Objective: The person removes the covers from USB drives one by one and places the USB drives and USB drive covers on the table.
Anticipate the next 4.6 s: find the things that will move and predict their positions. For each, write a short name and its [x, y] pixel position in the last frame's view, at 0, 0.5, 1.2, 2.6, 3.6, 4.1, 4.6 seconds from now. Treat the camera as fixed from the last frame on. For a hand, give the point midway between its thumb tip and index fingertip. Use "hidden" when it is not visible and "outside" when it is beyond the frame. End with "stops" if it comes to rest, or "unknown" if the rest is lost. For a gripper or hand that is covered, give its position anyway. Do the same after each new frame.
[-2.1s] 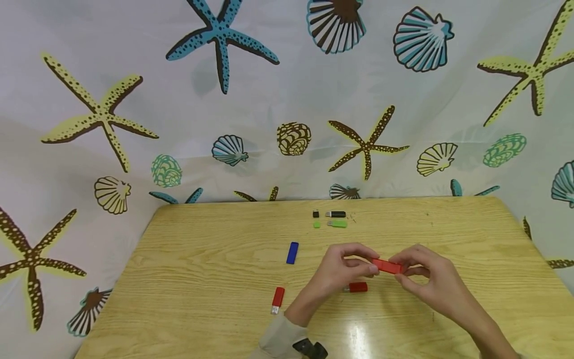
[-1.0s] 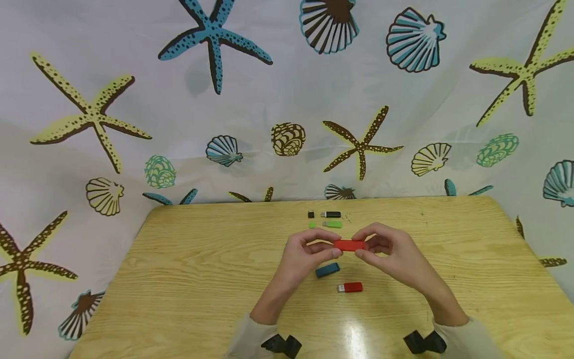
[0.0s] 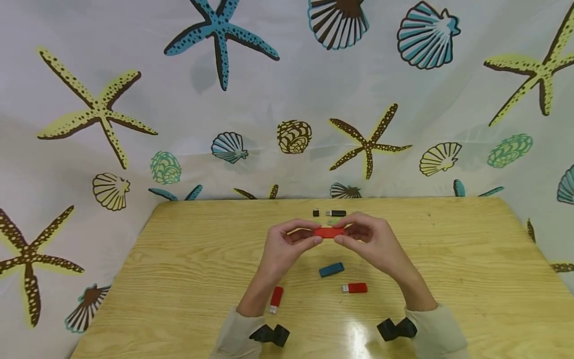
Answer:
red USB drive: [333, 232] [329, 236] [331, 238] [350, 233] [349, 232] stops
red USB cover: [317, 232] [313, 235] [315, 238] [299, 235] [308, 237] [310, 232] [314, 231]
left hand: [302, 228] [299, 230] [300, 232] [283, 228] [292, 231] [295, 227] [298, 226]
right hand: [315, 229] [313, 232] [315, 234] [334, 229] [333, 227] stops

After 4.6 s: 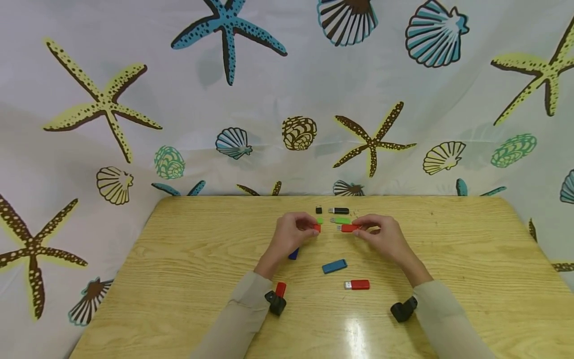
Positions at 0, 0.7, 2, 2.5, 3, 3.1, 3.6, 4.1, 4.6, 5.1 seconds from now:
dark blue USB drive: [295, 251] [295, 251] [295, 251] [295, 251] [295, 251] [295, 251] [294, 244] [299, 247] [301, 252] [309, 252]
left hand: [301, 223] [303, 226] [303, 225] [301, 224] [296, 225] [295, 226] [287, 233] [279, 242] [279, 248] [286, 248]
right hand: [332, 223] [327, 224] [327, 225] [327, 225] [329, 224] [329, 224] [326, 226] [321, 229] [310, 234] [304, 238]

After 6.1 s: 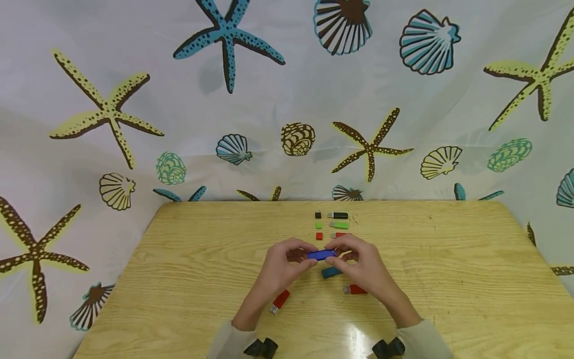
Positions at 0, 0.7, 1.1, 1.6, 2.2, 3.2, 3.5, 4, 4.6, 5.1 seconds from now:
dark blue USB drive: [325, 254] [325, 252] [324, 251] [328, 251] [332, 253] [336, 257] [348, 251] [358, 244] stops
right hand: [307, 247] [311, 245] [312, 241] [313, 242] [315, 247] [319, 250] [330, 244] [339, 238] stops

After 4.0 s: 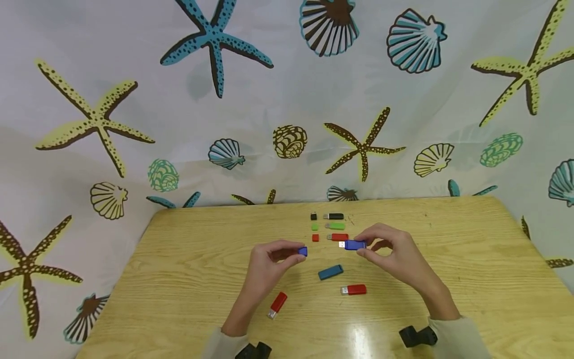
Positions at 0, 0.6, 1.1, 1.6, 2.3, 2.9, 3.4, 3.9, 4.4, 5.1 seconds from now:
dark blue USB drive: [353, 244] [353, 245] [352, 244] [350, 243] [345, 244] [344, 244] stops
dark blue USB cover: [303, 251] [305, 252] [307, 247] [311, 246] [314, 246] stops

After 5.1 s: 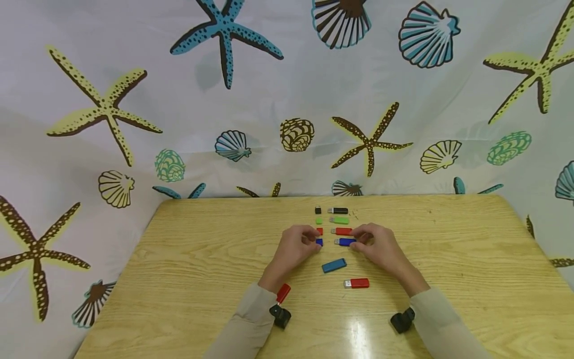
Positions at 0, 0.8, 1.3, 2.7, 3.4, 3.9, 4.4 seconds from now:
left hand: [302, 235] [303, 241] [304, 248] [307, 260] [308, 254] [310, 251] [311, 250]
right hand: [330, 234] [331, 239] [327, 245] [316, 259] [319, 255] stops

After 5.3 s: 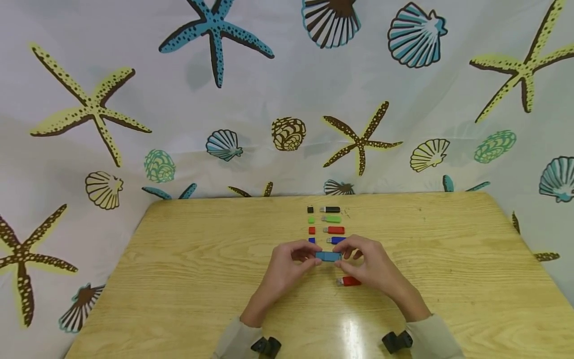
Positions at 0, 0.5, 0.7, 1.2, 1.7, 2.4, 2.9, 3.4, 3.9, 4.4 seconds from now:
teal USB drive: [331, 256] [332, 259] [331, 260] [340, 257] [351, 250] [348, 249] [345, 248] [344, 249] stops
teal USB cover: [318, 255] [319, 259] [317, 260] [308, 256] [299, 251] [305, 250] [308, 250] [310, 249] stops
left hand: [304, 248] [304, 251] [303, 252] [294, 248] [286, 243] [290, 242] [293, 242] [294, 242] stops
right hand: [315, 250] [315, 253] [315, 253] [324, 251] [334, 245] [330, 244] [328, 242] [326, 244] stops

